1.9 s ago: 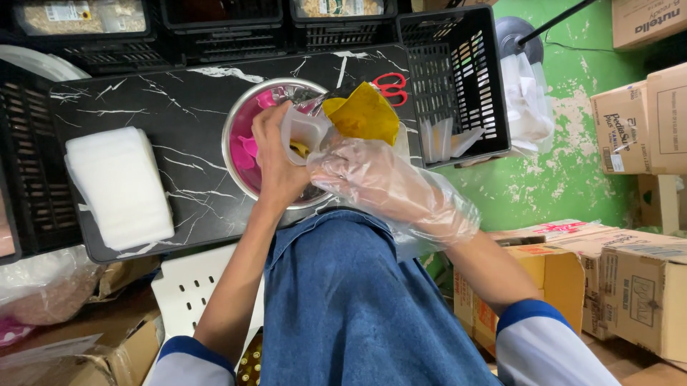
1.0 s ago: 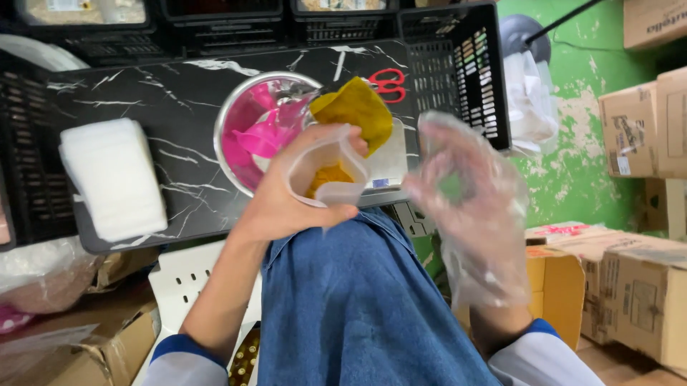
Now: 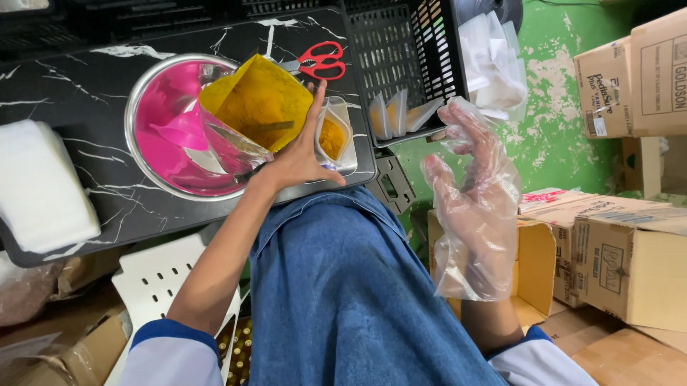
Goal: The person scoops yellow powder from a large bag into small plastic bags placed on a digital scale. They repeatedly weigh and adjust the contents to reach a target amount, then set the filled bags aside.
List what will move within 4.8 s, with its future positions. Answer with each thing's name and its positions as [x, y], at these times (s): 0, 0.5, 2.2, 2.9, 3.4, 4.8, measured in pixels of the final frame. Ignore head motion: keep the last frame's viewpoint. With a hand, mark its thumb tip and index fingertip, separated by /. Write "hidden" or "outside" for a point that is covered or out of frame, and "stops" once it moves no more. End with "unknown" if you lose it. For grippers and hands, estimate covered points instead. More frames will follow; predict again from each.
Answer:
small clear pouch of yellow powder: [334, 135] [334, 135] [103, 170] [156, 159] [148, 138] [200, 130]
metal spoon: [273, 127] [273, 127] hidden [300, 115] [332, 76] [335, 104]
left hand: [350, 186]/[320, 87] [341, 179]/[324, 92] [144, 171]/[75, 130] [203, 160]/[143, 136] [213, 156]/[167, 127] [253, 144]/[186, 87]
right hand: [429, 154]/[450, 109] [419, 150]/[432, 107] [265, 73]/[262, 81] [297, 116]/[302, 115] [364, 61]/[353, 74] [364, 93]/[350, 102]

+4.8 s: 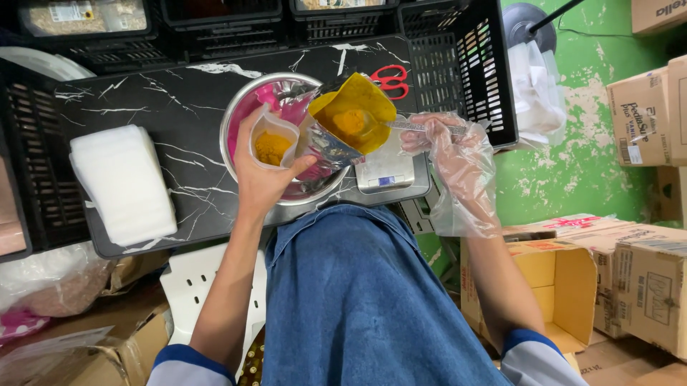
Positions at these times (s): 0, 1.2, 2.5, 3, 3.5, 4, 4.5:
small clear pouch of yellow powder: [274, 143] [299, 138] [376, 145] [376, 145] [374, 146] [314, 211] [268, 183]
metal spoon: [395, 124] [323, 153] [482, 125] [474, 123] [465, 122] [355, 119] [394, 121]
left hand: [317, 158]/[265, 104] [339, 154]/[287, 103] [356, 180]/[356, 128] [350, 172]/[354, 122] [388, 175]/[375, 117] [346, 224]/[314, 173] [302, 191]/[261, 144]
right hand: [426, 116]/[409, 123] [347, 179]/[341, 173] [559, 135]/[536, 141] [553, 133]/[532, 139] [545, 137]/[524, 138] [368, 109]/[368, 107] [413, 116]/[394, 123]

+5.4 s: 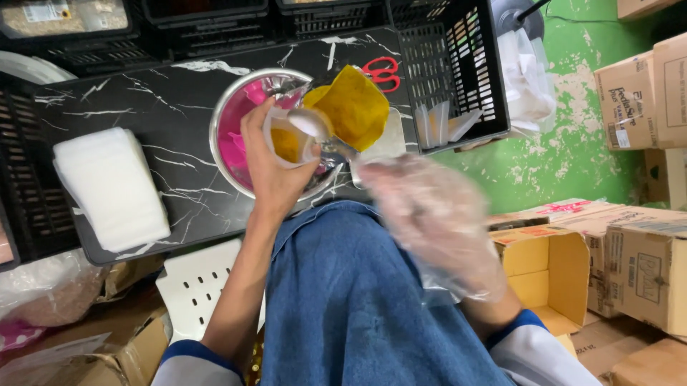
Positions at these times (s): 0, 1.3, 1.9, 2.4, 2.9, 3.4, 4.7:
small clear pouch of yellow powder: [290, 138] [362, 144] [362, 144] [374, 184] [261, 198] [275, 160] [293, 140]
metal spoon: [346, 151] [475, 130] [466, 125] [457, 107] [432, 120] [410, 131] [420, 130]
left hand: [316, 151]/[270, 101] [348, 176]/[336, 123] [374, 186]/[347, 108] [389, 202]/[384, 146] [292, 201]/[249, 154] [304, 168]/[262, 118] [321, 156]/[282, 107]
right hand: [384, 187]/[361, 186] [564, 145]/[553, 151] [554, 138]/[537, 147] [522, 109]/[492, 116] [340, 104]/[337, 107] [449, 129]/[432, 133] [396, 166]/[387, 163]

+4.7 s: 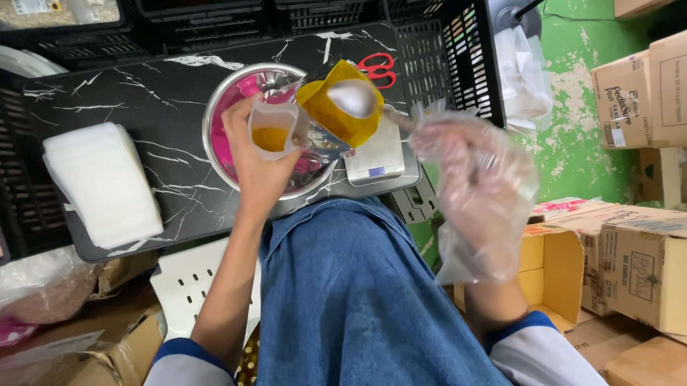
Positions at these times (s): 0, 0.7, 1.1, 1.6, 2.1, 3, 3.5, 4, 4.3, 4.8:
small clear pouch of yellow powder: [274, 130] [371, 140] [369, 137] [369, 137] [369, 137] [364, 138] [346, 191] [240, 146] [244, 137] [245, 133]
metal spoon: [401, 120] [309, 108] [309, 108] [309, 108] [309, 108] hidden hidden [367, 85] [378, 92] [383, 99]
left hand: [302, 146]/[261, 95] [387, 162]/[375, 105] [345, 172]/[341, 128] [355, 169]/[346, 115] [392, 180]/[365, 90] [382, 166]/[360, 127] [367, 207]/[356, 159] [286, 155]/[222, 100] [286, 144]/[230, 90] [285, 140]/[232, 87]
right hand: [372, 154]/[362, 152] [480, 122]/[459, 107] [474, 122]/[459, 117] [469, 129]/[453, 118] [471, 119]/[453, 109] [293, 97]/[274, 98] [284, 90]/[291, 95] [402, 86]/[386, 92] [406, 89]/[393, 101] [412, 82]/[399, 93]

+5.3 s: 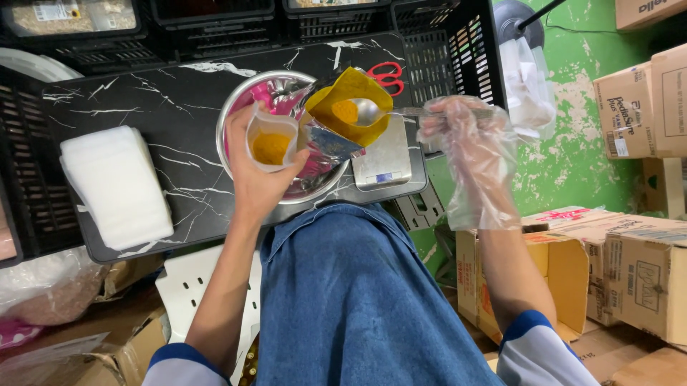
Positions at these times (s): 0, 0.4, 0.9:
small clear pouch of yellow powder: [272, 142] [301, 129] [366, 183]
metal spoon: [408, 112] [326, 151] [435, 112]
left hand: [306, 151]/[262, 107] [329, 139]/[278, 96] [386, 199]/[373, 150]
right hand: [444, 95]/[428, 111] [350, 173]/[337, 173] [496, 102]/[467, 118]

